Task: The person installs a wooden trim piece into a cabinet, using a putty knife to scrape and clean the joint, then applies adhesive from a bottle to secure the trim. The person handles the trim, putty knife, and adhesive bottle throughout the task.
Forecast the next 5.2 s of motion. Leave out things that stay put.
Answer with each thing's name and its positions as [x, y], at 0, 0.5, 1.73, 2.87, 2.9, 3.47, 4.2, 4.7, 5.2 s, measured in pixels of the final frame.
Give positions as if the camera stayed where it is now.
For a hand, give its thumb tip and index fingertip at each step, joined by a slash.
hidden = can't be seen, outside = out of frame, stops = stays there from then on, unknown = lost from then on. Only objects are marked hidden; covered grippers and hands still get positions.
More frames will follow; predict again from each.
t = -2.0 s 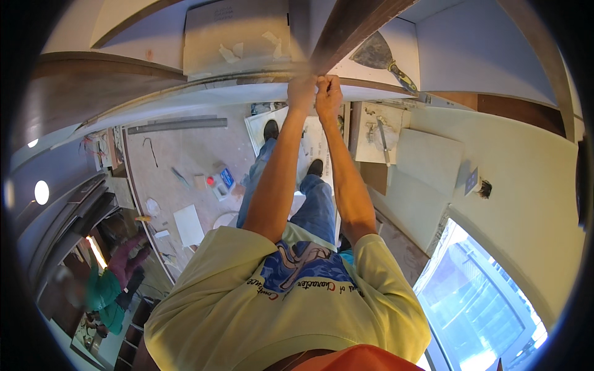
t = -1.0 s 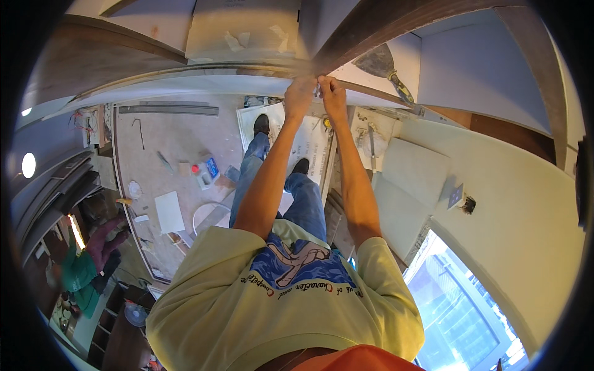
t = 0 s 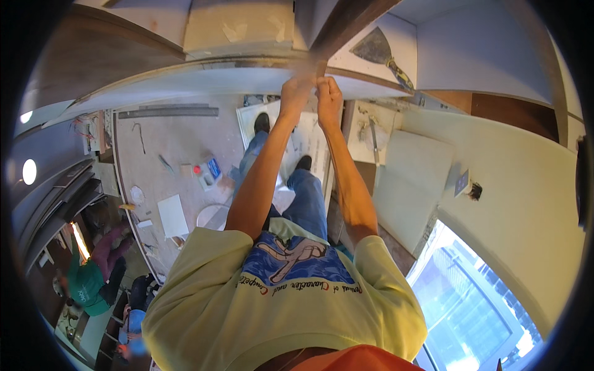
long brown wood-grain trim strip: [345, 26] [347, 14] [355, 12] [356, 79] [356, 80] [390, 95] [396, 44] [409, 84] [408, 72]
left hand: [313, 79]/[316, 80] [320, 69]/[320, 72] [334, 112]/[333, 114] [293, 137]/[296, 128] [303, 129]/[305, 122] [355, 146]/[344, 149] [341, 175]/[337, 162] [332, 210]/[329, 200] [322, 221]/[320, 214]
right hand: [320, 80]/[314, 85] [331, 74]/[322, 82] [344, 57]/[328, 62] [324, 162]/[305, 163] [323, 162]/[304, 163] [325, 205]/[301, 201] outside/[369, 5] [438, 18]/[381, 31] outside

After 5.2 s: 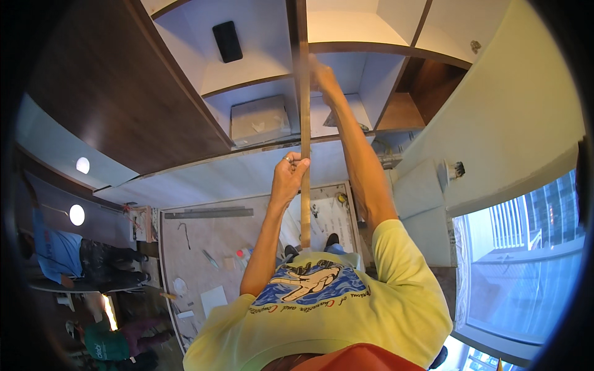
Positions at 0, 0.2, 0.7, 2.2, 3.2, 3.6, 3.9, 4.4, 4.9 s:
long brown wood-grain trim strip: [304, 93] [304, 97] [316, 119] [310, 63] [289, 40] [281, 47] [270, 48] [208, 139] [189, 163]
left hand: [307, 160]/[308, 163] [308, 159]/[308, 161] [320, 205]/[316, 210] [297, 206]/[295, 200] unknown
right hand: [310, 55]/[301, 71] [304, 48]/[296, 60] [315, 58]/[303, 76] outside outside outside [283, 51]/[269, 82] [228, 171]/[224, 170] [213, 170]/[220, 157]

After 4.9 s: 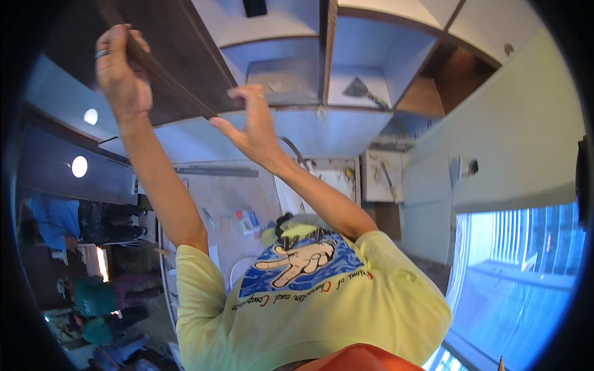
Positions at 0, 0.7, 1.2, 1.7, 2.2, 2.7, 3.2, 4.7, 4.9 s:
long brown wood-grain trim strip: [195, 104] [202, 163] [182, 156] [151, 219] [189, 219] [211, 224] [233, 240] [234, 252] [233, 258]
left hand: [117, 31]/[123, 30] [63, 83]/[69, 81] [48, 126]/[54, 118] [74, 156]/[80, 154] [96, 146]/[95, 143] [59, 274]/[62, 263] [129, 230]/[133, 219] [147, 302]/[149, 300] [151, 322]/[153, 322]
right hand: [220, 115]/[230, 102] [248, 180]/[251, 184] [322, 115]/[325, 106] [326, 91]/[328, 85] [316, 118]/[315, 106] [284, 177]/[277, 168] [270, 209]/[251, 195] [298, 199]/[315, 200] [286, 191]/[305, 195]

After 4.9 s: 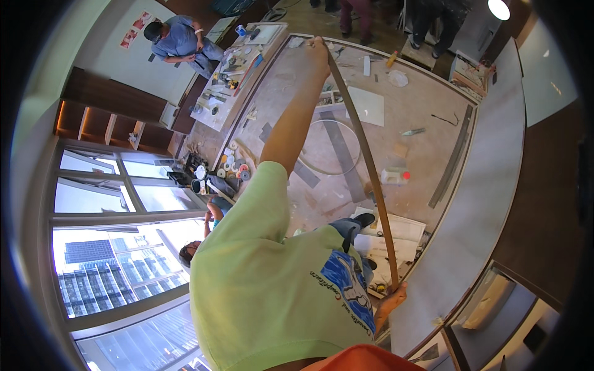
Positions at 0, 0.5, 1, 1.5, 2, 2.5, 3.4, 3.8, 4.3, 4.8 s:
long brown wood-grain trim strip: [368, 158] [337, 183] [383, 203] [416, 206] [449, 155] [424, 181] [424, 188] stops
left hand: [320, 38]/[321, 41] [316, 60]/[315, 58] [414, 101]/[411, 102] [372, 175]/[370, 173] [368, 170]/[368, 166] [374, 173]/[374, 169] [377, 183]/[376, 180] [397, 198]/[400, 195] [434, 308]/[443, 306] [462, 363]/[480, 355]
right hand: [403, 283]/[390, 293] [387, 299]/[378, 307] [368, 310]/[371, 309] [419, 240]/[423, 239] [466, 207]/[470, 202] [410, 235]/[419, 240] [329, 298]/[330, 298] [334, 307]/[334, 308] [351, 308]/[354, 314] [353, 308]/[353, 310]

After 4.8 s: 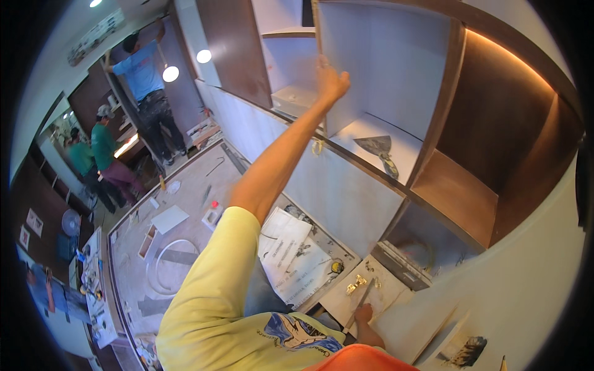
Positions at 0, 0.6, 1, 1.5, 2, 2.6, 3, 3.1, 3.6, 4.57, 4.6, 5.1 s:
flat metal file: [363, 299] [357, 279] [357, 200] [339, 29] [345, 14] [353, 15] [350, 17] [333, 27] [344, 18] [355, 26] [354, 27] [342, 36]
left hand: [344, 74]/[320, 57] [340, 75]/[321, 59] [334, 74]/[327, 63] [300, 16]/[303, 18] outside outside outside outside outside outside outside outside
right hand: [360, 307]/[363, 307] [360, 289]/[361, 289] [352, 218]/[349, 214] [350, 51]/[348, 54] [346, 26]/[354, 30] [343, 26]/[352, 28] [340, 29]/[348, 36] [332, 36]/[340, 40] [344, 31]/[352, 36] [341, 38]/[350, 44] [342, 39]/[350, 44] [337, 42]/[344, 44]

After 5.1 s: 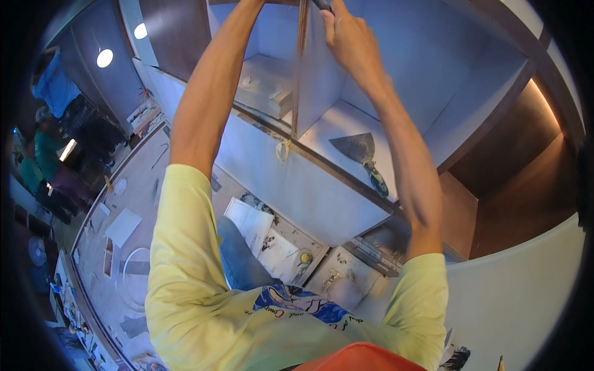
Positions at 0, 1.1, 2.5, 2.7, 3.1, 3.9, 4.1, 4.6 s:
flat metal file: [321, 4] [314, 38] [327, 61] [289, 66] [310, 71] [317, 80] [299, 84] [307, 90]
left hand: outside outside [274, 3]/outside [250, 17]/[249, 4] [268, 18]/[267, 4] [269, 33]/[269, 20] [259, 40]/[258, 27] [264, 48]/[264, 36]
right hand: [332, 17]/[339, 19] [328, 61]/[336, 63] [331, 86]/[338, 89] [308, 88]/[317, 89] [327, 98]/[335, 98] [331, 105]/[340, 107] [318, 107]/[326, 108] [326, 112]/[334, 114]

